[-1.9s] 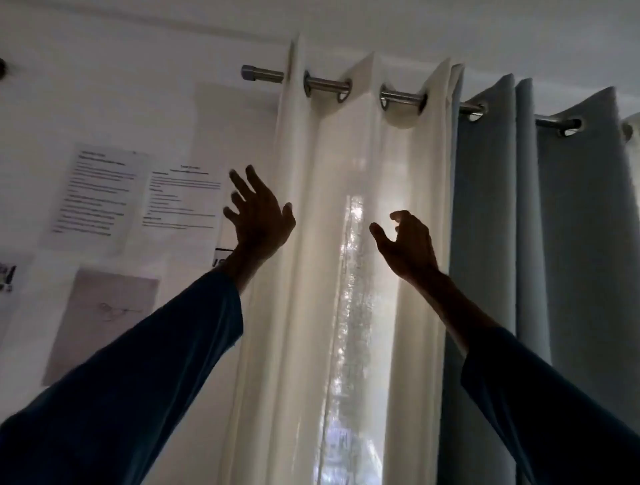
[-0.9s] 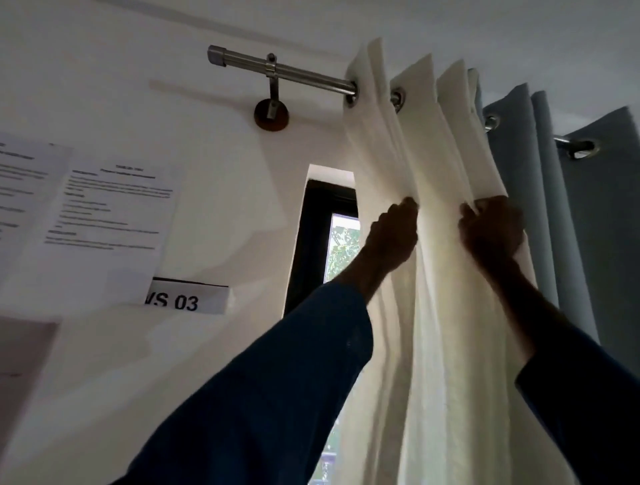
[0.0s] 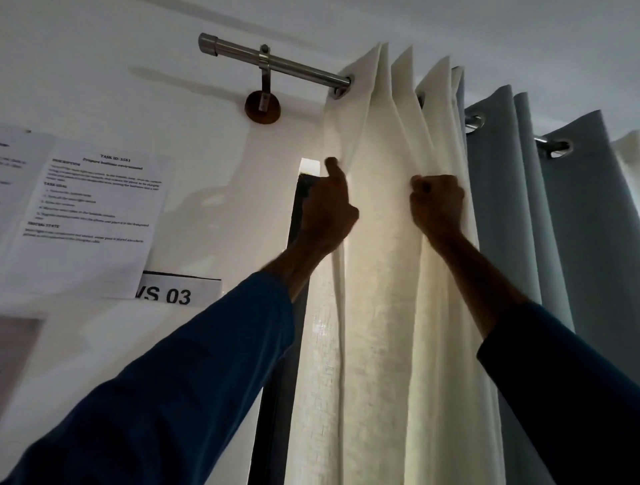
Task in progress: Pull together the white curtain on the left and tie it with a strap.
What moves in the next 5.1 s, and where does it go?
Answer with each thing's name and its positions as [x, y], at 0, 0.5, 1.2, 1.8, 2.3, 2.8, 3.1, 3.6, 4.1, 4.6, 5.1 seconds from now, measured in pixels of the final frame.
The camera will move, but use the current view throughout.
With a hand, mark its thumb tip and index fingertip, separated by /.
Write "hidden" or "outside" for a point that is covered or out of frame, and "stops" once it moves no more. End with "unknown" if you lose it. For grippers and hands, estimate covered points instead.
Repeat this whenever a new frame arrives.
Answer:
white sheer curtain: [390, 290] [383, 297] [389, 318] [382, 313] [379, 343] [390, 313] [378, 312] [367, 322] [378, 337] [376, 322] [356, 338]
left hand: [338, 207]/[330, 163] [323, 200]/[343, 180] [362, 206]/[346, 214] [338, 228]/[341, 226] [336, 219]/[338, 233] [351, 230]/[336, 229] [350, 232]/[338, 229] [350, 233]/[337, 213] [376, 235]/[359, 241] [356, 260]/[337, 224] [339, 265]/[325, 265]
right hand: [419, 174]/[413, 199] [395, 195]/[399, 213] [350, 238]/[349, 231] [370, 225]/[365, 235] [346, 250]/[339, 240] [427, 220]/[455, 201] [405, 221]/[407, 221] [361, 228]/[364, 217] [370, 270]/[362, 265] [414, 254]/[420, 251] [356, 250]/[354, 234]

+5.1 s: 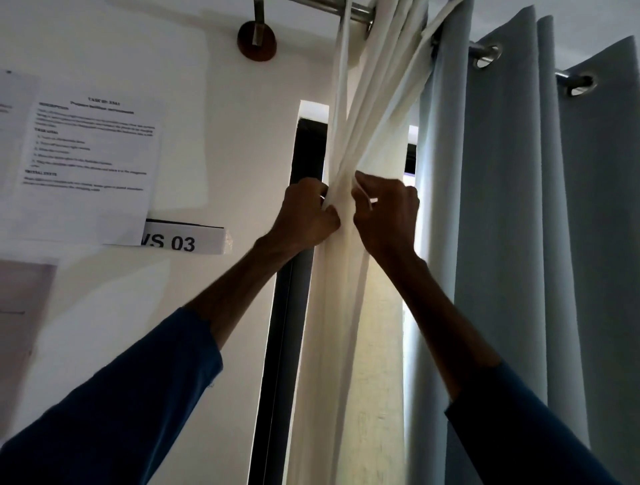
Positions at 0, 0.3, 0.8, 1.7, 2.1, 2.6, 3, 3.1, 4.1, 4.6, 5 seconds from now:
white sheer curtain: [355, 280] [363, 284] [363, 289] [363, 308] [367, 370] [376, 406] [370, 458] [371, 460] outside outside outside
left hand: [338, 209]/[325, 210] [362, 222]/[353, 220] [367, 225]/[355, 237] [357, 243]/[348, 239] [357, 312]/[339, 325] [385, 463]/[360, 454] outside outside outside outside outside
right hand: [356, 192]/[354, 176] [369, 226]/[368, 214] [373, 250]/[368, 235] [374, 261]/[374, 264] [374, 327]/[389, 320] outside/[374, 463] outside outside outside outside outside

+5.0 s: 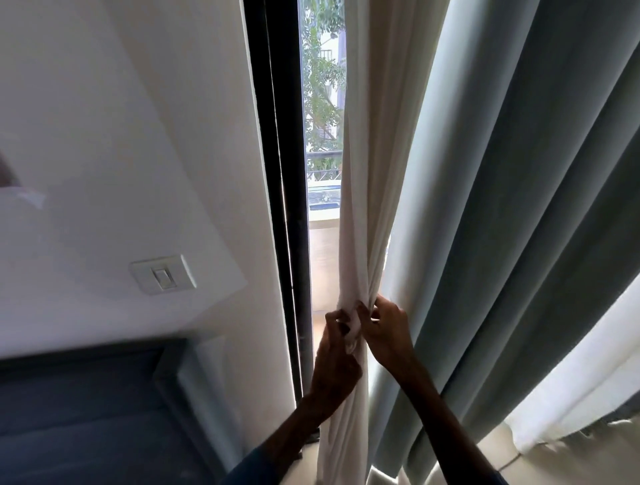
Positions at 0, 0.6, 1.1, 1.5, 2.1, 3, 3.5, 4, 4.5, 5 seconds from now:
white sheer curtain: [363, 245] [366, 249] [369, 246] [356, 246] [360, 248] [353, 254] [356, 251] [354, 250] [364, 250] [357, 248]
white fabric strap: [350, 338] [344, 347] [318, 328] [337, 334] [355, 343] [364, 347] [353, 354] [330, 371] [328, 326] [347, 347]
left hand: [348, 344]/[348, 316] [355, 346]/[353, 347] [340, 331]/[330, 323] [341, 310]/[341, 305] [364, 341]/[368, 325] [368, 287]/[349, 316] [365, 314]/[354, 323] [356, 324]/[343, 320] [310, 319]/[325, 317] [365, 312]/[361, 306]
right hand: [359, 301]/[360, 302] [365, 295]/[367, 300] [365, 299]/[364, 303] [351, 316]/[359, 304] [356, 318]/[372, 304] [349, 358]/[346, 362] [355, 376]/[349, 376] [355, 324]/[364, 307] [358, 326]/[352, 314] [354, 341]/[388, 302]

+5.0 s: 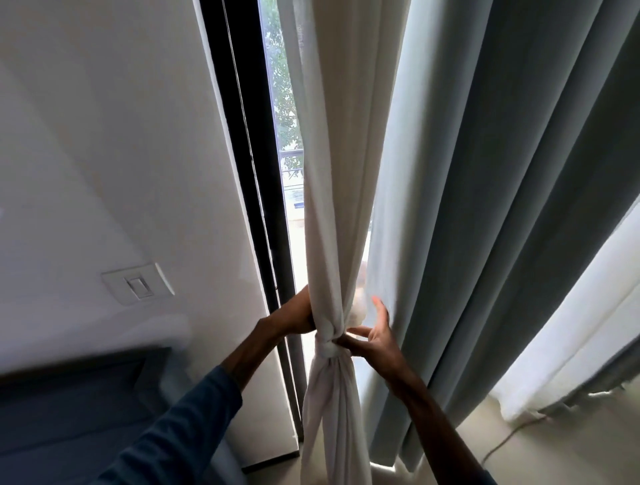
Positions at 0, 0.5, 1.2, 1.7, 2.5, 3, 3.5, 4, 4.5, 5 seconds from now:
white sheer curtain: [335, 245] [337, 243] [337, 236] [342, 230] [345, 216] [355, 192] [362, 199] [340, 239] [321, 260] [319, 261]
white fabric strap: [328, 345] [347, 326] [350, 331] [339, 300] [345, 303] [351, 295] [364, 306] [351, 318] [337, 327] [331, 327]
left hand: [344, 309]/[341, 303] [352, 313]/[352, 306] [339, 295]/[324, 298] [344, 310]/[340, 313] [345, 301]/[341, 316] [353, 303]/[343, 320] [357, 306]/[350, 316] [352, 307]/[342, 308] [340, 303]/[330, 300] [340, 307]/[326, 306]
right hand: [335, 339]/[369, 297] [351, 319]/[348, 306] [352, 357]/[354, 364] [338, 296]/[334, 296] [350, 293]/[348, 285] [358, 301]/[354, 296] [369, 307]/[367, 310] [349, 326]/[368, 320] [351, 335]/[348, 345] [325, 341]/[340, 340]

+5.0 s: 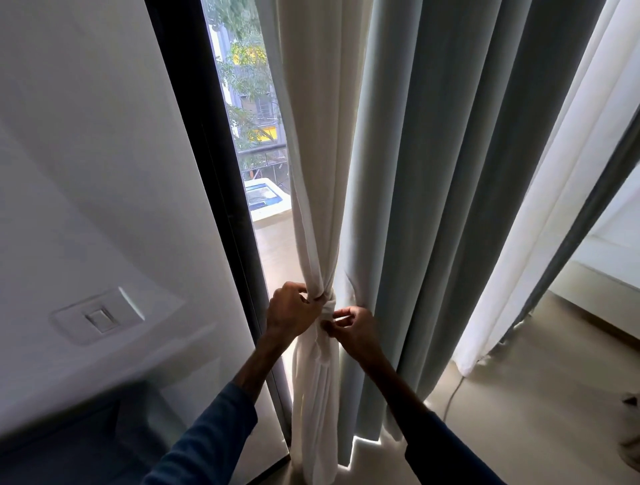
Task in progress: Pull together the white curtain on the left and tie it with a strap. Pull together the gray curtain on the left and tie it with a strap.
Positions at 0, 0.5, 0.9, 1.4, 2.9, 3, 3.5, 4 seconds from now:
white sheer curtain: [318, 245] [313, 244] outside stops
gray curtain: [425, 225] [425, 225] [425, 225] [425, 225] outside outside outside outside
white fabric strap: [327, 309] [322, 307] [327, 337] hidden hidden hidden hidden hidden
left hand: [329, 290]/[313, 293] [323, 288]/[305, 293] [342, 258]/[339, 276] outside outside outside outside outside
right hand: [319, 326]/[331, 322] [324, 326]/[329, 330] [359, 270]/[362, 269] [480, 21]/outside outside outside outside outside

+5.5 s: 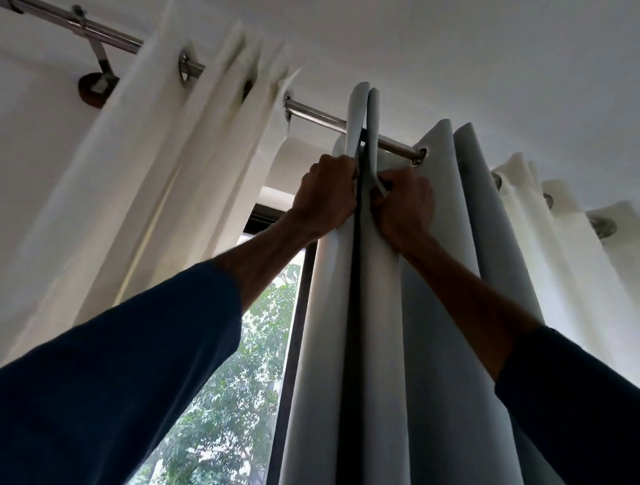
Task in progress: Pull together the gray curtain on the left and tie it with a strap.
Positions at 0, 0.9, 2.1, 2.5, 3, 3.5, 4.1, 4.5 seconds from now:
gray curtain: [395, 310] [417, 318] [405, 329] [419, 336] [424, 329] [395, 331] [391, 314] [421, 318]
left hand: [357, 181]/[353, 174] [364, 221]/[349, 217] [381, 236]/[375, 237] [383, 213]/[371, 222] [402, 234]/[376, 220] [369, 229]/[343, 219] [407, 239]/[378, 224] [410, 235]/[393, 229]
right hand: [378, 191]/[377, 199] [422, 230]/[420, 219] [386, 237]/[389, 244] [391, 231]/[398, 252] [455, 233]/[458, 226] [459, 245]/[461, 245] [423, 247]/[428, 251] [464, 215]/[476, 198]

